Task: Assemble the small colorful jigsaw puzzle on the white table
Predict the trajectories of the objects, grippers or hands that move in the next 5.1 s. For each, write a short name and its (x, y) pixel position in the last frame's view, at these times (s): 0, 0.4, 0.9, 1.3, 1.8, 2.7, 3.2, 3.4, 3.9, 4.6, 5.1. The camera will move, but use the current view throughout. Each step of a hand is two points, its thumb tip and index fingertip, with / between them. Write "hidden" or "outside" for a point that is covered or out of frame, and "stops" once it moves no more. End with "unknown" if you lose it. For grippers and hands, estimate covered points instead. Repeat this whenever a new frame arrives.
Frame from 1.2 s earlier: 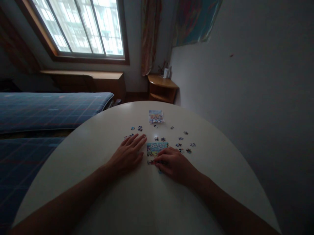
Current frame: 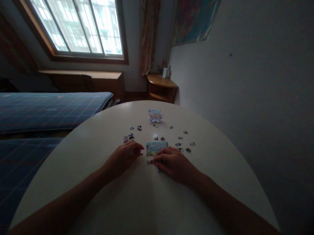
pink puzzle piece: (142, 151) (151, 159) hidden hidden hidden hidden (153, 159) (153, 157) (154, 160) hidden hidden
left hand: (139, 152)/(142, 150) (151, 160)/(150, 159) (153, 186)/(164, 169) (152, 186)/(164, 169) (152, 186)/(164, 169) (149, 160)/(153, 155) (149, 158)/(151, 157) (149, 157)/(151, 157) (151, 158)/(152, 157) (151, 157)/(153, 156) (152, 157)/(154, 155)
right hand: (157, 164)/(153, 162) (156, 161)/(153, 159) (170, 151)/(167, 152) (170, 152)/(167, 152) (169, 151)/(167, 151) (156, 157)/(153, 154) (154, 158)/(151, 161) (156, 156)/(151, 162) (162, 157)/(158, 157) (162, 161)/(157, 158) (161, 162)/(155, 159)

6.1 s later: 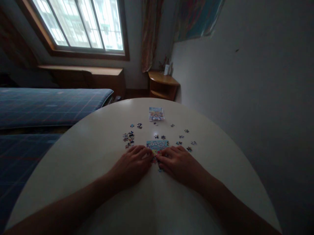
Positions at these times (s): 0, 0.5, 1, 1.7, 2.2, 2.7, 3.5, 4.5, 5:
left hand: (148, 162)/(153, 159) (153, 172)/(155, 161) (128, 143)/(130, 141) (135, 154)/(136, 154) (135, 152)/(137, 154) (126, 152)/(126, 150) (133, 157)/(136, 151) (142, 173)/(146, 177) (129, 157)/(134, 156)
right hand: (161, 164)/(156, 158) (160, 163)/(156, 157) (162, 162)/(156, 157) (165, 158)/(160, 154) (165, 158)/(160, 154) (166, 158)/(161, 154) (155, 168)/(150, 159) (154, 178)/(149, 168) (149, 181)/(143, 177)

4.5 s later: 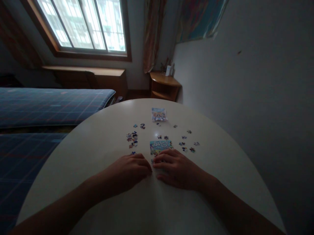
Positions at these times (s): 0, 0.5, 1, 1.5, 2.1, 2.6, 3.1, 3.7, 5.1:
dark blue edge puzzle piece: (133, 153) (135, 155) (139, 163) (146, 167) (153, 171) (153, 172) hidden hidden (154, 172)
left hand: (146, 172)/(150, 176) (133, 156)/(137, 155) (138, 164)/(140, 164) (142, 163)/(147, 166) (153, 167)/(156, 172) (153, 169)/(153, 172) (153, 173)/(154, 173) (154, 174)/(155, 176) (127, 146)/(127, 147)
right hand: (158, 177)/(153, 167) (153, 181)/(147, 176) (158, 177)/(153, 180) (159, 180)/(154, 182) (160, 184)/(156, 184) (160, 185)/(158, 184) (160, 185)/(157, 185) (160, 186)/(157, 185) (164, 179)/(158, 177)

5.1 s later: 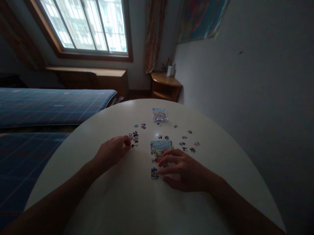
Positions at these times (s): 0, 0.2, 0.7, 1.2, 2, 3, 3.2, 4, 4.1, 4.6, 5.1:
dark multicolored puzzle piece: (132, 146) (138, 145) (159, 163) (160, 162) hidden (159, 165) stops
pink and white patterned puzzle piece: (131, 139) (131, 139) (131, 139) (131, 139) (131, 139) (130, 140) (131, 141) (151, 155) (155, 157) (176, 160) (180, 167)
left hand: (128, 145)/(128, 146) (134, 147)/(135, 148) (155, 163)/(157, 165) (159, 162)/(159, 163) (158, 171)/(164, 167) (129, 141)/(129, 140) (129, 143)/(130, 142) (148, 152)/(147, 155) (150, 155)/(149, 158) (133, 138)/(133, 136) (129, 136)/(129, 135)
right hand: (164, 178)/(158, 176) (168, 162)/(164, 161) (167, 171)/(166, 164) (167, 172)/(167, 165) (167, 171)/(165, 167) (167, 173)/(165, 167) (167, 173)/(165, 166) (163, 159)/(160, 155) (160, 161)/(157, 153) (177, 161)/(175, 160) (180, 167)/(179, 167)

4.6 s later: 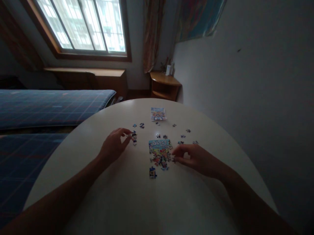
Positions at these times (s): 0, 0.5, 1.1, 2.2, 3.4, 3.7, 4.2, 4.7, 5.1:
pink and white patterned puzzle piece: (173, 159) (178, 165) hidden hidden hidden hidden hidden hidden hidden
gray-blue patterned puzzle piece: (128, 135) (129, 135) (144, 149) (144, 161) (143, 165) stops
dark blue and white puzzle piece: (134, 139) (134, 139) (134, 139) (134, 139) (133, 140) (136, 141) (138, 143) (150, 154) (152, 155)
left hand: (131, 137)/(131, 135) (127, 136)/(127, 135) (141, 148)/(143, 148) (143, 156)/(146, 159) (133, 141)/(133, 139) (135, 142)/(136, 142) (137, 145)/(139, 145) (149, 152)/(150, 153) (150, 153)/(152, 153)
right hand: (174, 159)/(173, 159) (178, 165)/(177, 165) (164, 165)/(163, 164) (158, 181)/(154, 178) (160, 181)/(155, 172) (160, 180)/(155, 172) (160, 177)/(156, 170) (159, 168)/(156, 164) (159, 167)/(156, 163)

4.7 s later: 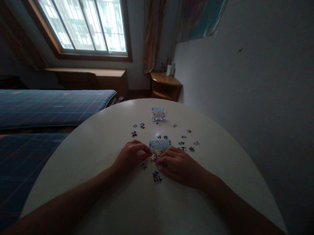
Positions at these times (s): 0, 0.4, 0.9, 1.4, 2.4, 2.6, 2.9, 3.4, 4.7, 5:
dark blue and white puzzle piece: (151, 155) (153, 156) (153, 157) (154, 161) (153, 163) (152, 163) (153, 163) (152, 163) hidden hidden
left hand: (149, 153)/(150, 153) (151, 153)/(152, 154) (150, 155)/(152, 155) (151, 161)/(152, 162) (149, 167)/(150, 164) (149, 165)/(150, 166) (149, 164)/(149, 165) (148, 166)/(150, 166) (156, 179)/(165, 167) (155, 177)/(164, 167)
right hand: (160, 170)/(157, 165) (160, 169)/(157, 164) (160, 169)/(157, 165) (161, 168)/(158, 167) (160, 169)/(156, 164) (158, 166)/(156, 164) (158, 165)/(156, 165) (156, 167)/(155, 165) (176, 158)/(176, 161) (179, 155)/(176, 155)

